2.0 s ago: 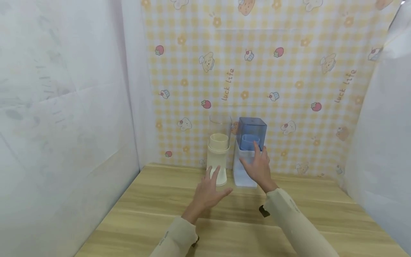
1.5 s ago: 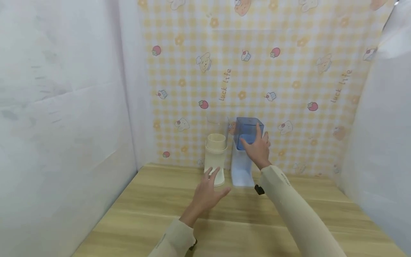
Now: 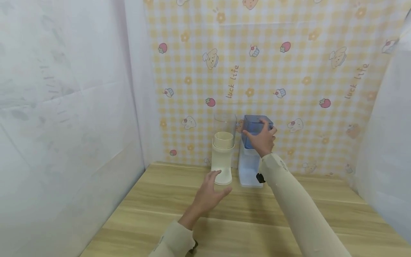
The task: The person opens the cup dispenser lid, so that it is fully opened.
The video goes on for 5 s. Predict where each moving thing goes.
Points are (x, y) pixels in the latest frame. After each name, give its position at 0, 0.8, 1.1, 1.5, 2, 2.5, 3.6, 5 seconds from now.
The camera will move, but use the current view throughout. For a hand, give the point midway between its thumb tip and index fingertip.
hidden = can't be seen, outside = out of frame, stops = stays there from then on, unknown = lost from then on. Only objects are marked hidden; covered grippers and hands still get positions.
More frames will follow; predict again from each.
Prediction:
translucent blue dispenser lid: (258, 131) (258, 131) (258, 132) (259, 135) (260, 139) (260, 143) (261, 158) (262, 169)
light blue cup dispenser body: (252, 159) (252, 160) (252, 161) (253, 164) (253, 169) (253, 176) (253, 195) (254, 207)
left hand: (224, 180) (224, 178) (227, 179) (229, 180) (228, 180) (227, 179) (228, 183) (236, 186)
right hand: (251, 124) (252, 125) (253, 126) (254, 128) (256, 132) (257, 138) (265, 153) (273, 162)

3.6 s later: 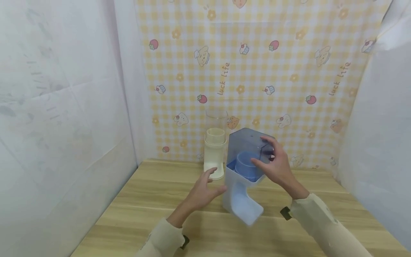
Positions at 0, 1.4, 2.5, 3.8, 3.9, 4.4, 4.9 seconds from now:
translucent blue dispenser lid: (250, 153) (251, 163) stops
light blue cup dispenser body: (243, 188) (244, 199) stops
left hand: (220, 178) (227, 180) (234, 180) stops
right hand: (255, 148) (262, 156) (259, 157) (258, 161) stops

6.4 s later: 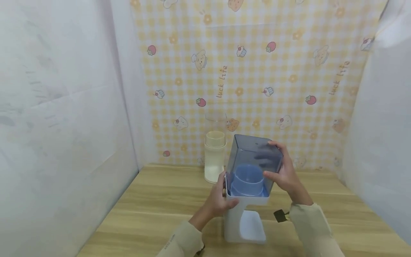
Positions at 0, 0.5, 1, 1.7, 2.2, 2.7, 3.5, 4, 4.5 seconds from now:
translucent blue dispenser lid: (254, 164) (269, 157) (283, 149) (285, 150) (283, 155) (283, 159) (284, 170) (284, 175) (284, 175)
right hand: (263, 157) (285, 147) (303, 141) (301, 145) (298, 149) (293, 154) (288, 163) (286, 169) (284, 169)

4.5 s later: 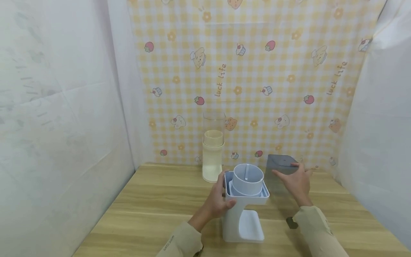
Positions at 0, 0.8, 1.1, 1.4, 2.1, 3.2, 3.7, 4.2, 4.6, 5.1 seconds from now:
translucent blue dispenser lid: (282, 174) (280, 176) (279, 175) (280, 175) (277, 172) (274, 167) stops

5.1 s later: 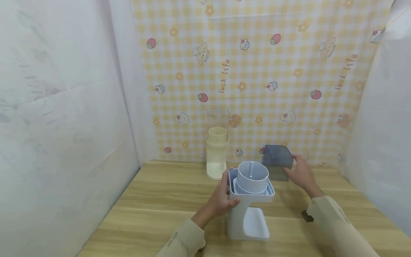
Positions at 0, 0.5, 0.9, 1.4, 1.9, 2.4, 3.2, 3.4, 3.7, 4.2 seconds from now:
light blue cup dispenser body: (249, 201) (249, 201) (250, 199) (252, 197) (252, 194) (251, 189) (253, 183) (254, 181) stops
left hand: (236, 183) (235, 183) (233, 181) (235, 179) (237, 178) (236, 175) (234, 168) (237, 167) (241, 166) (245, 165)
right hand: (287, 163) (282, 169) (286, 174) (288, 176) (289, 179) (289, 180) (286, 187) stops

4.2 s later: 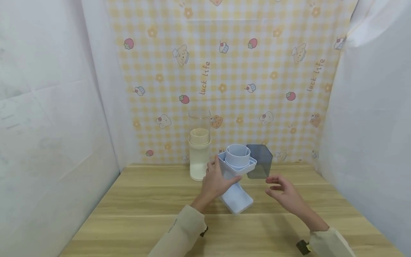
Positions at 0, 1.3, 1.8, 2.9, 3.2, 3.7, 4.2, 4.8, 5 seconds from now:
light blue cup dispenser body: (236, 177) (233, 171) (233, 169) (232, 162) (232, 161) (232, 159) (232, 155) stops
left hand: (226, 165) (225, 162) (225, 159) (224, 153) (224, 152) (224, 149) stops

